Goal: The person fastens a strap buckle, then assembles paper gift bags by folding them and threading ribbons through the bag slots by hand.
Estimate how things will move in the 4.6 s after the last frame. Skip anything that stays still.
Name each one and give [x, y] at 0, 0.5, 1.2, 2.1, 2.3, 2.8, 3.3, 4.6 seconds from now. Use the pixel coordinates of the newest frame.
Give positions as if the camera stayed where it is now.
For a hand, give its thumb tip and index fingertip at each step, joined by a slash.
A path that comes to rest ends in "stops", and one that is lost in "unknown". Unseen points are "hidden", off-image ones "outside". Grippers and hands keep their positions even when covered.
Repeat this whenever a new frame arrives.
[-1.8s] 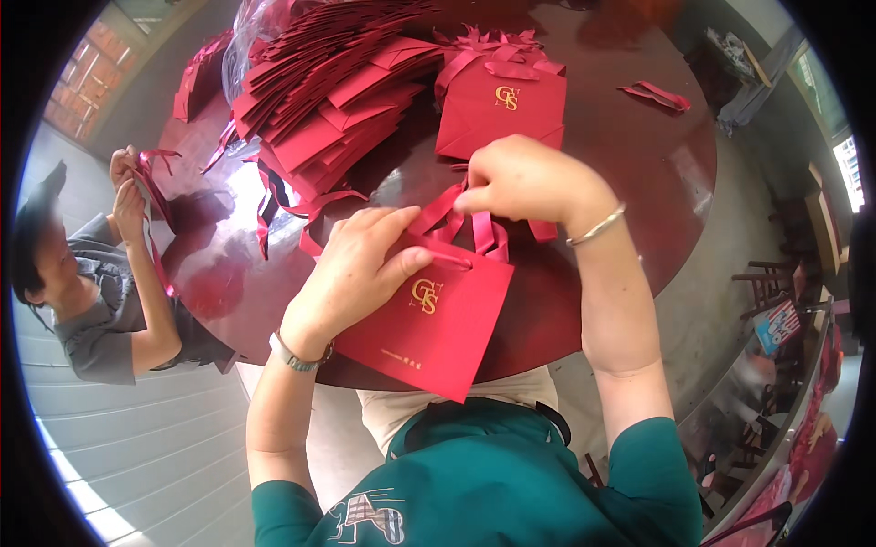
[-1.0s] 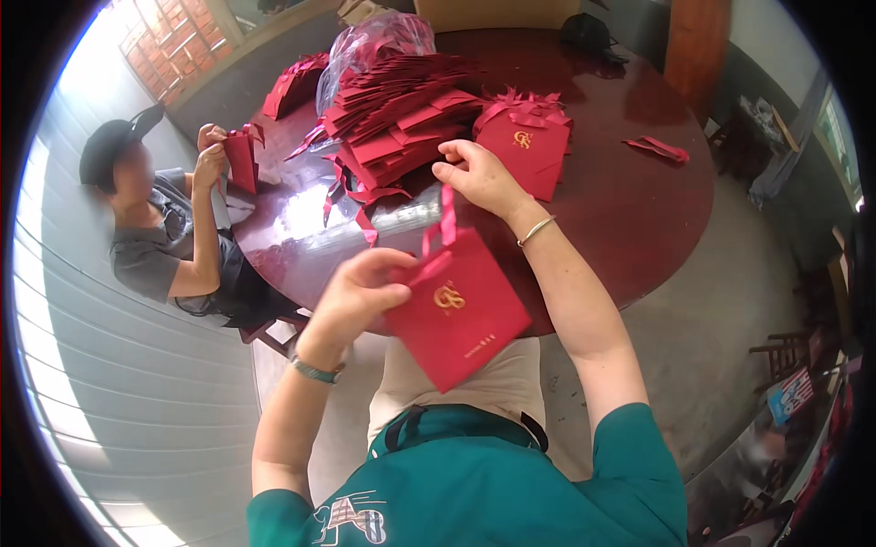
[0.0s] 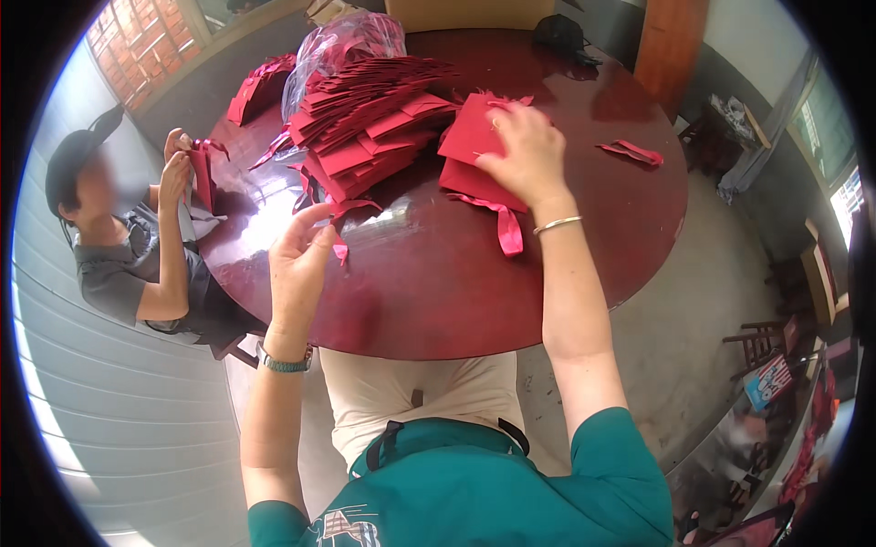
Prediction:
red gift bag with gold logo and ribbon handles: [482, 150] [492, 146] [593, 126] stops
red paper gift bag with gold logo: hidden hidden hidden hidden hidden [454, 93] [444, 84] [375, 248]
left hand: [331, 227]/[327, 205] [334, 234]/[338, 220] [325, 170]/[318, 157] [326, 177]/[325, 164] [327, 173]/[326, 161] [329, 176]/[333, 167] [331, 176]/[334, 166] [355, 230]/[381, 204]
right hand: [480, 162]/[496, 117] [457, 187]/[456, 151] [425, 117]/[419, 95] [459, 83]/[451, 76] [473, 70]/[466, 62] [464, 104]/[476, 98] [475, 68]/[480, 69] [405, 199]/[381, 169]

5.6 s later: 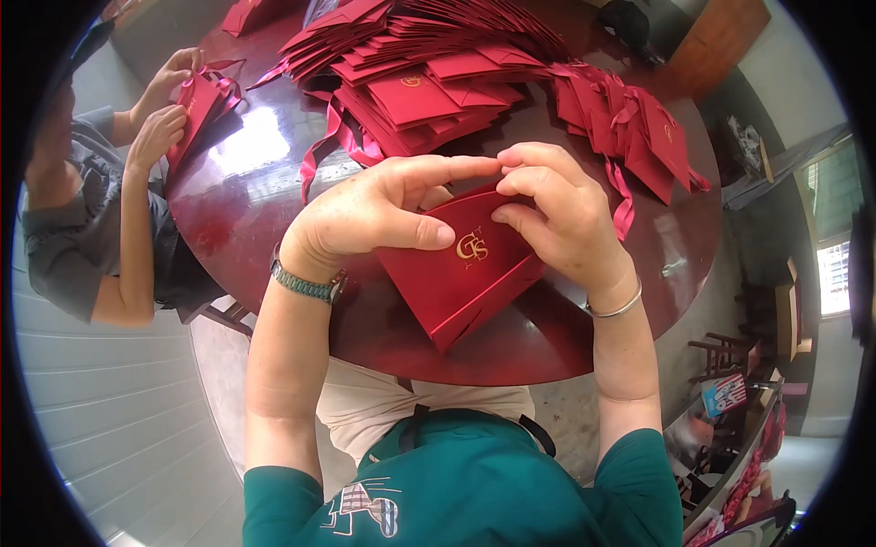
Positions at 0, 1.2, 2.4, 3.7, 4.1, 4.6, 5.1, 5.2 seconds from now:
red paper gift bag with gold logo: [463, 263] [518, 264] [499, 292] [501, 390] [462, 366] [489, 257] [508, 226] [504, 230]
pink satin ribbon: [388, 221] [388, 221] [388, 221] [398, 187] [521, 193] [566, 323] [577, 319] [578, 322]
left hand: [445, 242]/[489, 176] [466, 217]/[464, 200] [495, 238]/[509, 225] [495, 369]/[492, 352] [446, 333]/[447, 323] [481, 213]/[475, 192] [501, 189]/[511, 179] [499, 194]/[507, 186]
right hand: [500, 210]/[511, 188] [556, 246]/[551, 213] [529, 192]/[513, 210] [425, 248]/[411, 240] [642, 266]/[624, 264] [537, 206]/[529, 186] [535, 192]/[537, 184] [532, 198]/[536, 188]

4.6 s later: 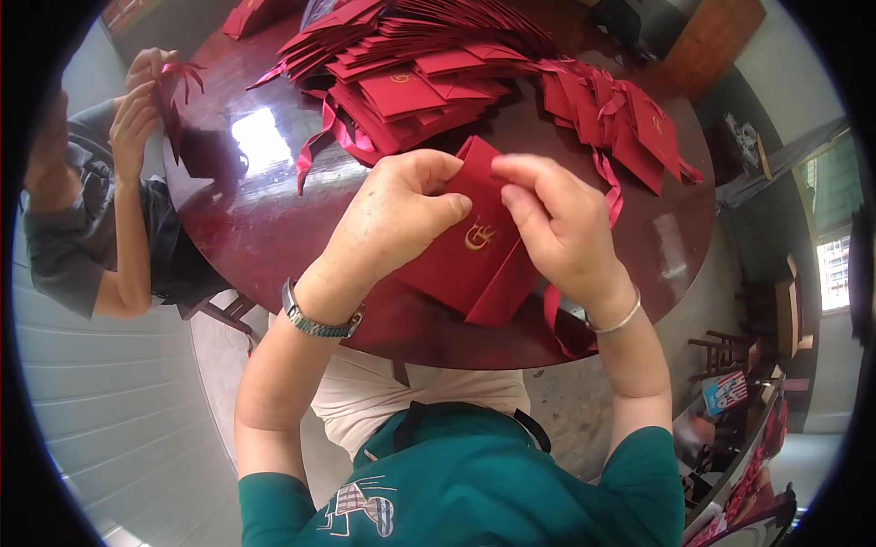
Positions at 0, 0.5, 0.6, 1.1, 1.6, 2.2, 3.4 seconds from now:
red paper gift bag with gold logo: [472, 239] [491, 210] [487, 215] [479, 223] [480, 221] [478, 223] [466, 236]
pink satin ribbon: [553, 308] [555, 264] [550, 259] [531, 256] [529, 252] [548, 271] [529, 272]
left hand: [464, 198]/[459, 179] [483, 175]/[494, 167] [481, 180]/[490, 173] [477, 189]/[486, 175] [478, 184]/[493, 175] [473, 191]/[485, 179] [470, 186]/[480, 182]
right hand: [517, 189]/[508, 169] [517, 177]/[518, 169] [514, 183]/[516, 172] [504, 190]/[506, 180] [505, 181]/[509, 176] [501, 189]/[503, 180] [498, 190]/[497, 180]

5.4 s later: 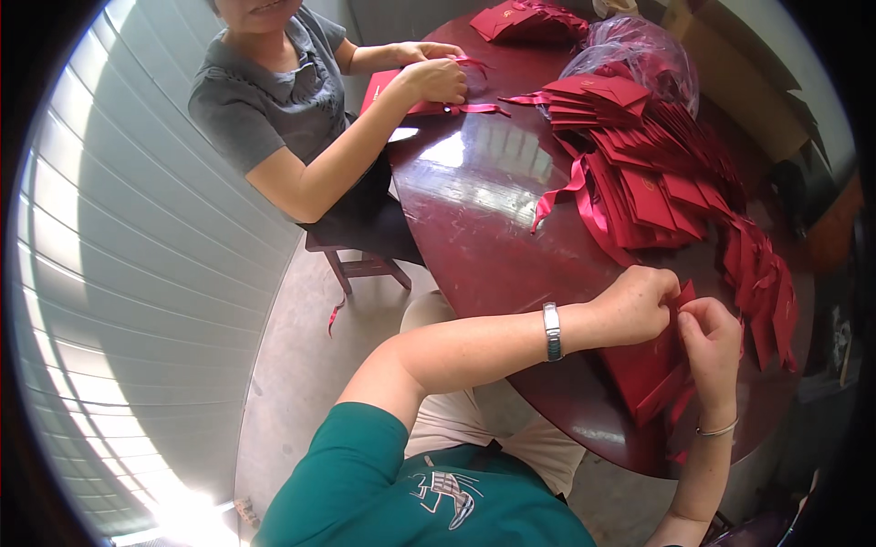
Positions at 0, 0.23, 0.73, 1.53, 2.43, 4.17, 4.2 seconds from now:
red paper gift bag with gold logo: [649, 358] [646, 360] [649, 363] [636, 387] [644, 394] [653, 336] [653, 335]
pink satin ribbon: [680, 403] [674, 408] [678, 415] [676, 425] [669, 309] [692, 354] [685, 349]
left hand: [662, 306]/[669, 298] [663, 309]/[675, 301] [665, 299]/[668, 294] [659, 329]/[667, 327] [643, 268]/[644, 265] [656, 297]/[655, 291] [655, 297]/[654, 291]
right hand: [683, 317]/[684, 313] [687, 312]/[690, 288] [685, 323]/[688, 314] [673, 347]/[683, 342] [685, 355]/[696, 354] [685, 436]/[690, 420] [680, 440]/[685, 425]

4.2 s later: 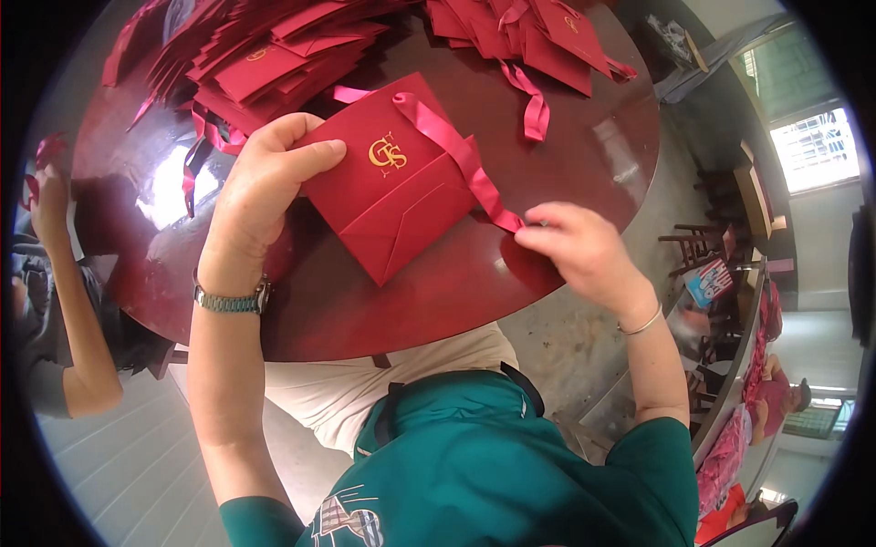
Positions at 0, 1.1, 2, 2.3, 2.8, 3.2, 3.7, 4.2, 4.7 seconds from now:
red paper gift bag with gold logo: [387, 178] [401, 187] [378, 187] [378, 180] [382, 185] [390, 200] [386, 223] [388, 212] [392, 118]
pink satin ribbon: [458, 150] [467, 156] [402, 107] [402, 98] [356, 100] [356, 118] [367, 127] [355, 123] [390, 55]
left hand: [342, 144]/[346, 137] [349, 160]/[353, 151] [353, 162]/[361, 144] [357, 161]/[359, 155] [360, 173]/[358, 156] [361, 177]/[375, 151] [365, 178]/[371, 166] [370, 164]/[370, 158] [345, 179]/[346, 153]
right hand: [548, 239]/[535, 223] [552, 237]/[539, 232] [394, 159]/[386, 145] [390, 155]/[382, 142] [394, 129]/[374, 105] [397, 123]/[392, 114] [392, 130]/[387, 124] [403, 120]/[399, 112] [433, 111]/[433, 101]

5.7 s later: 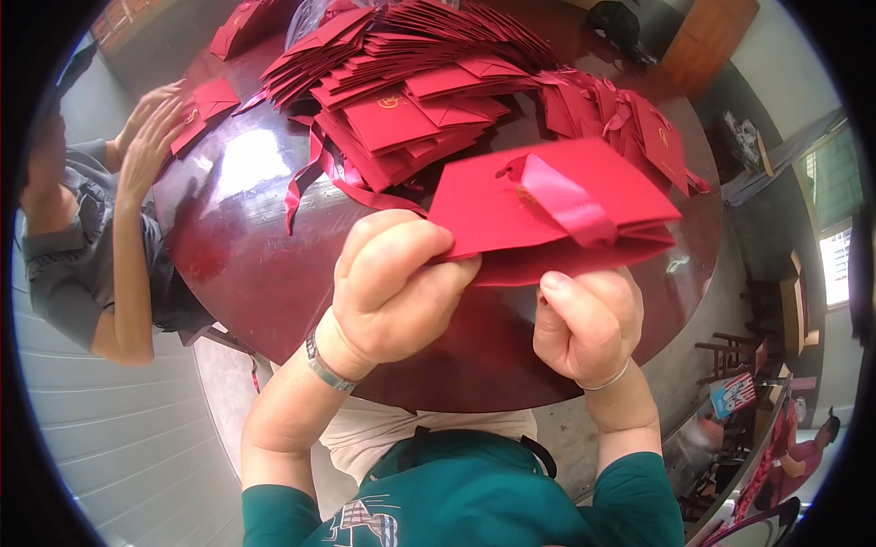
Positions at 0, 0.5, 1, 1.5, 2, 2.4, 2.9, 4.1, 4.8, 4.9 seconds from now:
red paper gift bag with gold logo: [541, 212] [486, 267] [485, 281] [485, 268] [491, 258] [488, 260] [494, 241] [493, 262] stops
pink satin ribbon: [565, 200] [502, 182] [496, 199] [491, 186] [489, 181] [488, 179] [478, 173] [491, 182] [484, 198] [472, 202]
left hand: [452, 260]/[462, 263] [455, 228]/[456, 220] [461, 249]/[473, 234] [469, 242]/[469, 228] [473, 241]/[474, 234] [469, 236]/[472, 225] [470, 247]/[461, 229] [477, 234]/[494, 220] [426, 180]/[428, 186] [405, 166]/[410, 170]
right hand: [540, 281]/[551, 273] [496, 242]/[505, 233] [504, 243]/[502, 238] [500, 245]/[497, 236] [506, 234]/[502, 225] [501, 237]/[496, 230] [503, 242]/[499, 235] [509, 250]/[513, 239] [533, 256]/[542, 253] [536, 258]/[546, 255]

